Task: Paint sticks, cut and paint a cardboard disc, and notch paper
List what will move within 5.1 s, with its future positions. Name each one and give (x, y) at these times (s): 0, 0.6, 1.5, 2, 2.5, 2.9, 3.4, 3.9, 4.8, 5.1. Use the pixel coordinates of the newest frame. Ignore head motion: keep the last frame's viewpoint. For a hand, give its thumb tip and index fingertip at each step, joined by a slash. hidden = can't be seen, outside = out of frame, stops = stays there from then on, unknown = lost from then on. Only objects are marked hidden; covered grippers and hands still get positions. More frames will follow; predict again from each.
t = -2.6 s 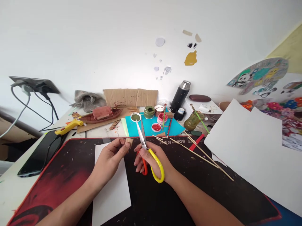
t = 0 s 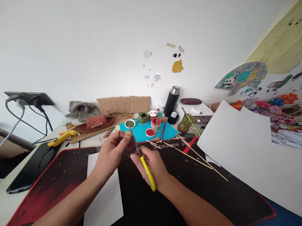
left hand: (135, 133)/(128, 143) (133, 133)/(126, 142) (126, 130)/(122, 140) (132, 132)/(126, 142) (131, 132)/(126, 142) (132, 132)/(126, 142) (133, 132)/(126, 142) (130, 132)/(126, 141) (127, 131)/(122, 140) (131, 132)/(125, 141)
right hand: (129, 156)/(137, 162) (130, 156)/(140, 162) (130, 152)/(131, 158) (128, 157)/(133, 161) (126, 160)/(134, 162) (126, 159)/(134, 163) (127, 157)/(136, 163) (125, 160)/(131, 161) unknown

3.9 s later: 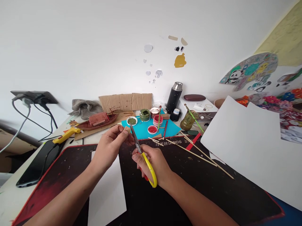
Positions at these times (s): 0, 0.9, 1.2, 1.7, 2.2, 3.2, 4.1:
scissors with red and yellow handles: (142, 153) (141, 154) (141, 155) (143, 155) (142, 155) (143, 155) (152, 145)
small brown cardboard piece: (127, 130) (126, 129) (127, 130) (129, 130) (129, 131) (129, 131) (141, 145)
left hand: (131, 128)/(127, 138) (129, 128)/(124, 137) (132, 129)/(127, 138) (134, 130)/(128, 139) (134, 131)/(128, 139) (135, 130)/(128, 139) (147, 145)/(140, 153)

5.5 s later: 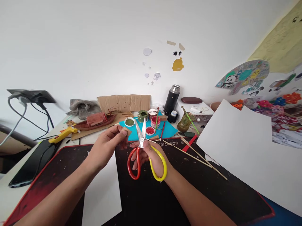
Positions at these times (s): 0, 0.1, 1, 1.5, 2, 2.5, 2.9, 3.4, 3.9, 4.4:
scissors with red and yellow handles: (143, 149) (143, 149) (140, 154) (140, 154) (140, 154) (141, 155) (142, 155) (142, 155) (146, 150) (149, 145)
small brown cardboard piece: (127, 131) (127, 131) (129, 132) (129, 133) (130, 133) (131, 133) (130, 134) (129, 134) (130, 134) (137, 145)
left hand: (129, 130)/(124, 138) (128, 129)/(124, 138) (131, 131)/(126, 138) (132, 131)/(127, 139) (132, 131)/(127, 138) (133, 132)/(128, 139) (133, 132)/(128, 139) (132, 132)/(127, 139) (134, 133)/(128, 139) (142, 143)/(135, 149)
right hand: (144, 138)/(129, 147) (143, 139)/(130, 149) (129, 152)/(133, 160) (128, 152)/(136, 162) (128, 153)/(137, 162) (128, 153)/(138, 162) (131, 151)/(140, 161) (132, 152)/(141, 161) (137, 144)/(137, 154) (138, 141)/(143, 151)

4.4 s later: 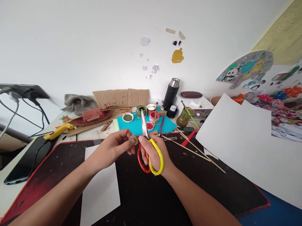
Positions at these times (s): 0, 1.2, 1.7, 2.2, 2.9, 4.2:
scissors with red and yellow handles: (147, 141) (147, 142) (141, 145) (138, 149) stops
small brown cardboard piece: (135, 140) (135, 135) (122, 124) (126, 129) (127, 130) (128, 130)
left hand: (140, 138)/(133, 145) (139, 135)/(130, 144) (123, 123)/(118, 134) (130, 128)/(121, 137) (131, 129)/(122, 138) (132, 131)/(123, 139)
right hand: (136, 136)/(141, 146) (137, 137)/(137, 145) (140, 137)/(128, 144) (128, 146)/(130, 154) (125, 149)/(132, 156) (126, 150)/(134, 155)

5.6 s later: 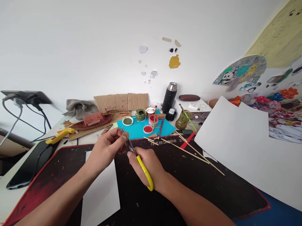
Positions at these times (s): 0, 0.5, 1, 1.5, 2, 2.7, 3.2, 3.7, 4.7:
scissors with red and yellow handles: (137, 156) (143, 148) (147, 144) (145, 145) (146, 145) (137, 152) (137, 154) stops
small brown cardboard piece: (126, 135) (131, 141) (135, 144) (133, 144) (135, 143) (123, 131) (125, 133) stops
left hand: (131, 136)/(121, 142) (136, 140)/(126, 148) (140, 145)/(131, 152) (137, 142)/(129, 149) (138, 141)/(132, 149) (123, 126)/(119, 137) (126, 128)/(120, 138) (128, 129)/(121, 139) (129, 129)/(123, 138)
right hand: (126, 153)/(135, 163) (135, 141)/(136, 152) (134, 140)/(139, 149) (134, 140)/(138, 150) (134, 141)/(139, 150) (135, 144)/(123, 151) (126, 152)/(128, 158) (124, 154)/(128, 161) (123, 154)/(132, 161)

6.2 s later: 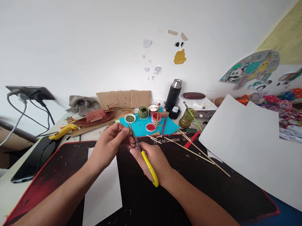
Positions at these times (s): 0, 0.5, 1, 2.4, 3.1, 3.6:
scissors with red and yellow handles: (142, 152) (142, 152) (147, 145) (154, 139) (152, 141) (150, 142)
small brown cardboard piece: (129, 131) (129, 132) (132, 132) (136, 139) stops
left hand: (132, 127)/(127, 135) (132, 127)/(127, 135) (135, 129)/(130, 137) (140, 144)/(138, 136) (142, 148)/(142, 134) (140, 144)/(139, 140)
right hand: (131, 150)/(140, 158) (132, 150)/(142, 158) (138, 139)/(138, 149) (144, 133)/(147, 146) (142, 136)/(144, 145) (138, 138)/(143, 148)

